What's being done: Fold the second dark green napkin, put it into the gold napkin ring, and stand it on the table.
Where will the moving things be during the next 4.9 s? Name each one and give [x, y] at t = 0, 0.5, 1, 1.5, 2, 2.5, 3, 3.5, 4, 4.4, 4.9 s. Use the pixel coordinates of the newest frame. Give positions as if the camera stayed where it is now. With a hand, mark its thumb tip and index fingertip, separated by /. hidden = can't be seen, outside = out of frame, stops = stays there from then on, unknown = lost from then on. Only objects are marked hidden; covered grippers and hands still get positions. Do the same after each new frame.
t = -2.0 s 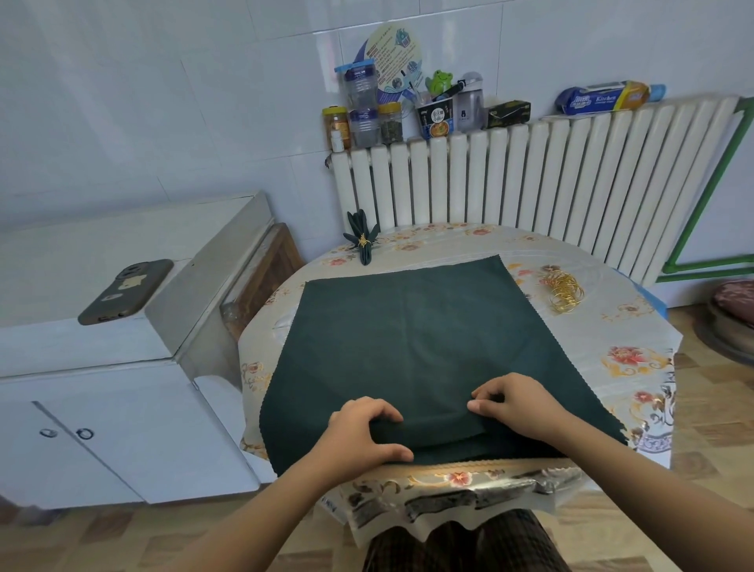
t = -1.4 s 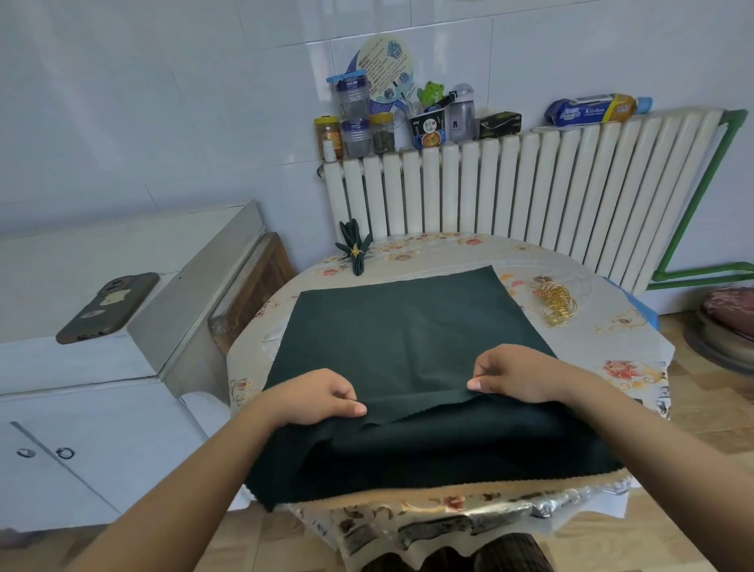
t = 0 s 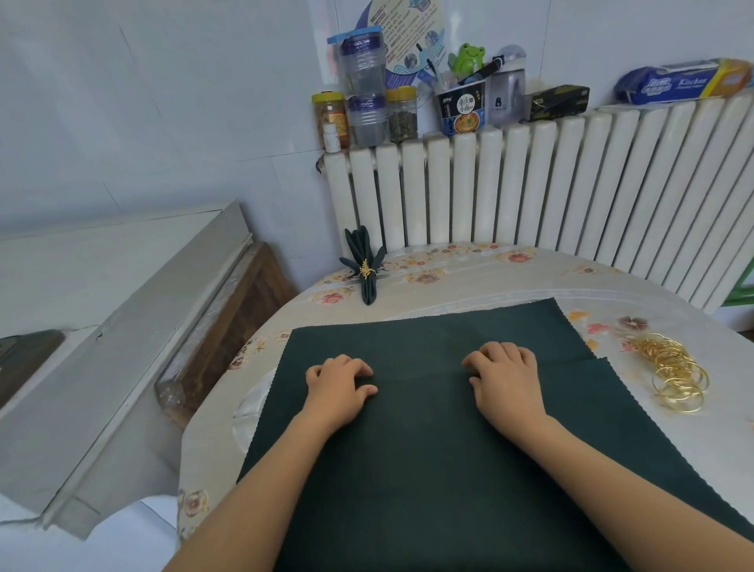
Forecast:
dark green cloth napkin: [430, 460] [425, 464] [452, 453] [471, 459] [471, 454] [474, 469] [479, 464] [461, 465] [466, 466] [470, 490] [469, 499]
left hand: [373, 378]/[372, 366] [323, 389]/[324, 379] [352, 427]/[354, 416] [354, 508]/[360, 456] [366, 524]/[360, 466] [395, 500]/[394, 446] [436, 419]/[435, 383] [436, 417]/[435, 381] [436, 415]/[436, 380] [459, 423]/[439, 377] [466, 436]/[449, 383]
right hand: [473, 391]/[468, 378] [419, 410]/[417, 390] [386, 412]/[387, 400] [422, 485]/[403, 461] [430, 482]/[409, 455] [445, 570]/[431, 539] [449, 570]/[429, 539] [546, 384]/[528, 354] [583, 375]/[572, 378] [503, 535]/[497, 511] outside/[477, 561]

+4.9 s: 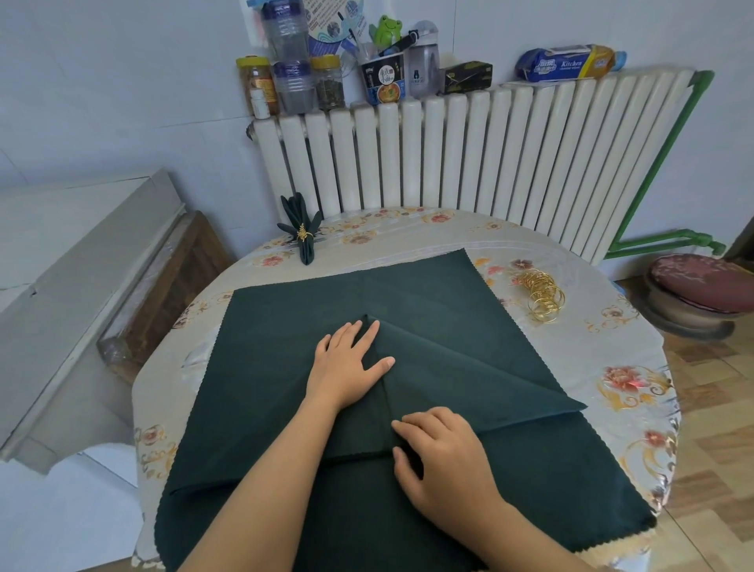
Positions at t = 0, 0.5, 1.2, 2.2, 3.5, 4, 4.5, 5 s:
dark green cloth napkin: [389, 396] [389, 396] [382, 393] [394, 380] [394, 383] [394, 377] [385, 368] [369, 365]
left hand: [389, 355]/[375, 317] [384, 349]/[370, 319] [308, 456]/[314, 452] [346, 328]/[352, 312] [398, 425]/[400, 406] [417, 429]/[404, 425] [409, 409]/[395, 420] [400, 410]/[395, 371]
right hand: [394, 450]/[391, 432] [385, 457]/[378, 452] [382, 461]/[399, 459] [378, 444]/[393, 446] [447, 433]/[436, 411] [506, 397]/[496, 389] [398, 318]/[392, 311] [379, 329]/[375, 305]

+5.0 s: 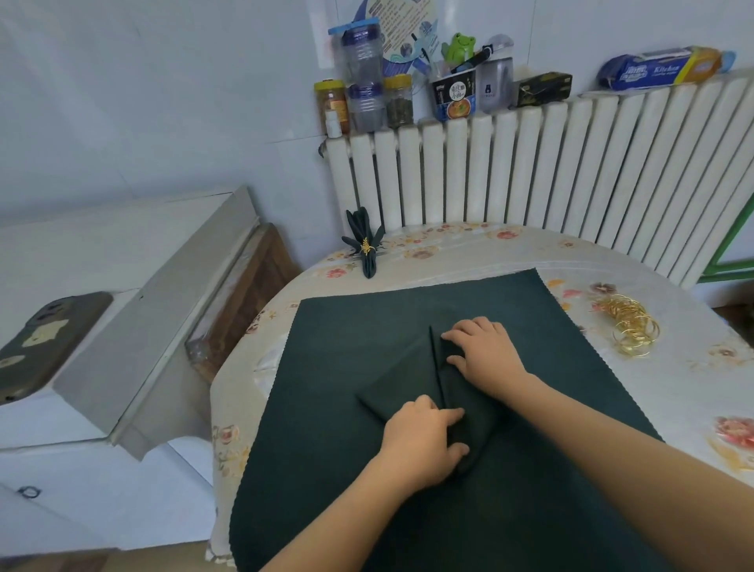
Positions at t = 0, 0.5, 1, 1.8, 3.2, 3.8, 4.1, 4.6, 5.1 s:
dark green cloth napkin: [434, 387] [434, 388] [444, 392] [463, 441] [467, 462] [480, 460] [474, 463] [474, 462] [461, 463]
left hand: [468, 440]/[463, 396] [461, 442]/[460, 402] [447, 436]/[460, 410] [477, 526]/[487, 448] [491, 424]/[514, 413] [488, 428]/[489, 422] [461, 450]/[481, 434] [463, 454]/[459, 450] [460, 461]/[466, 425]
right hand: [445, 350]/[440, 324] [460, 373]/[453, 362] [472, 510]/[480, 507] [527, 514]/[524, 518] [510, 464]/[504, 463] [509, 474]/[524, 453] [510, 504]/[516, 499] [498, 509]/[513, 496] [493, 467]/[502, 430]

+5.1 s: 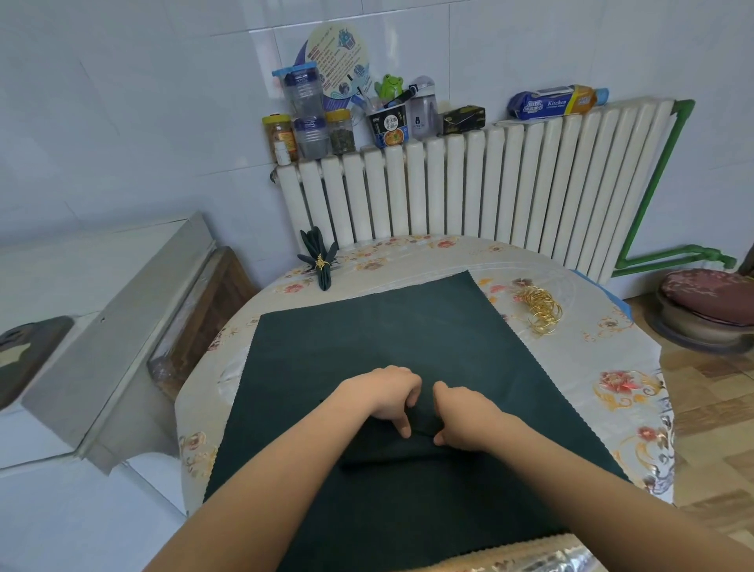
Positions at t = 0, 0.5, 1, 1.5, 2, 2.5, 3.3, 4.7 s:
dark green cloth napkin: [406, 434] [410, 434] [410, 439] [411, 431] [388, 442] [383, 432] [394, 441] [434, 384]
left hand: [406, 432]/[410, 402] [409, 431]/[416, 402] [406, 437]/[405, 410] [366, 483]/[379, 459] [359, 458]/[339, 453] [359, 438]/[333, 414] [381, 448]/[394, 413] [426, 379]/[428, 373]
right hand: [432, 433]/[440, 403] [436, 431]/[438, 416] [434, 433]/[434, 419] [446, 466]/[441, 447] [427, 447]/[426, 434] [415, 424]/[414, 411] [426, 484]/[409, 451] [457, 384]/[454, 374]

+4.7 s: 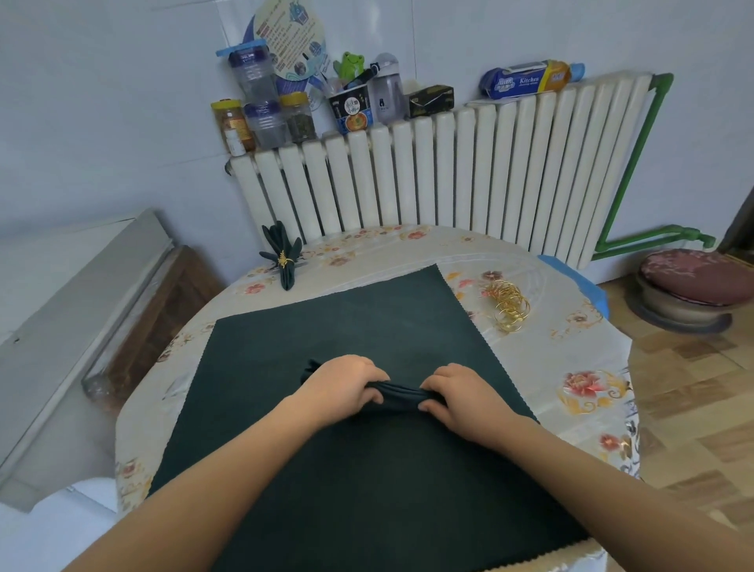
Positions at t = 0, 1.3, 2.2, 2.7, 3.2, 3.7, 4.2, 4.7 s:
dark green cloth napkin: [391, 393] [393, 337] [366, 423] [367, 456] [372, 461] [357, 373] [329, 268] [322, 247]
gold leaf napkin ring: hidden [503, 323] [390, 417] [365, 449] [373, 455] [360, 375] [331, 272] [324, 247]
left hand: [382, 388]/[386, 380] [388, 333]/[392, 328] [364, 417]/[375, 402] [355, 426]/[381, 413] [355, 428]/[356, 437] [338, 360]/[342, 365] [316, 265]/[318, 265] [311, 242]/[307, 246]
right hand: [414, 393]/[413, 380] [490, 324]/[510, 312] [378, 440]/[385, 402] [351, 459]/[382, 440] [372, 428]/[382, 443] [373, 356]/[374, 366] [340, 260]/[339, 265] [329, 235]/[333, 245]

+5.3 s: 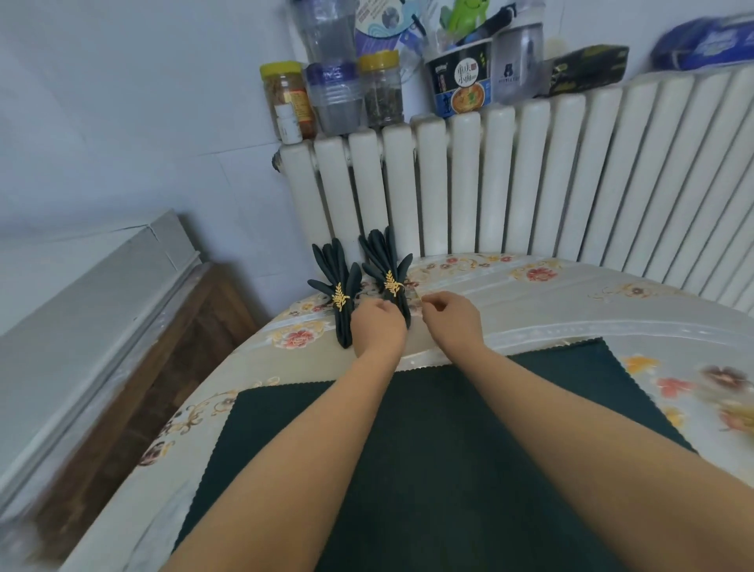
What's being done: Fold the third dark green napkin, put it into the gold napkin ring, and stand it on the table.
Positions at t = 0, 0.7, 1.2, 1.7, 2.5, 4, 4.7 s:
dark green cloth napkin: [430, 484] [430, 484] [430, 484] hidden hidden outside outside
left hand: [381, 301]/[392, 313] outside unknown
right hand: [431, 305]/[423, 297] outside unknown

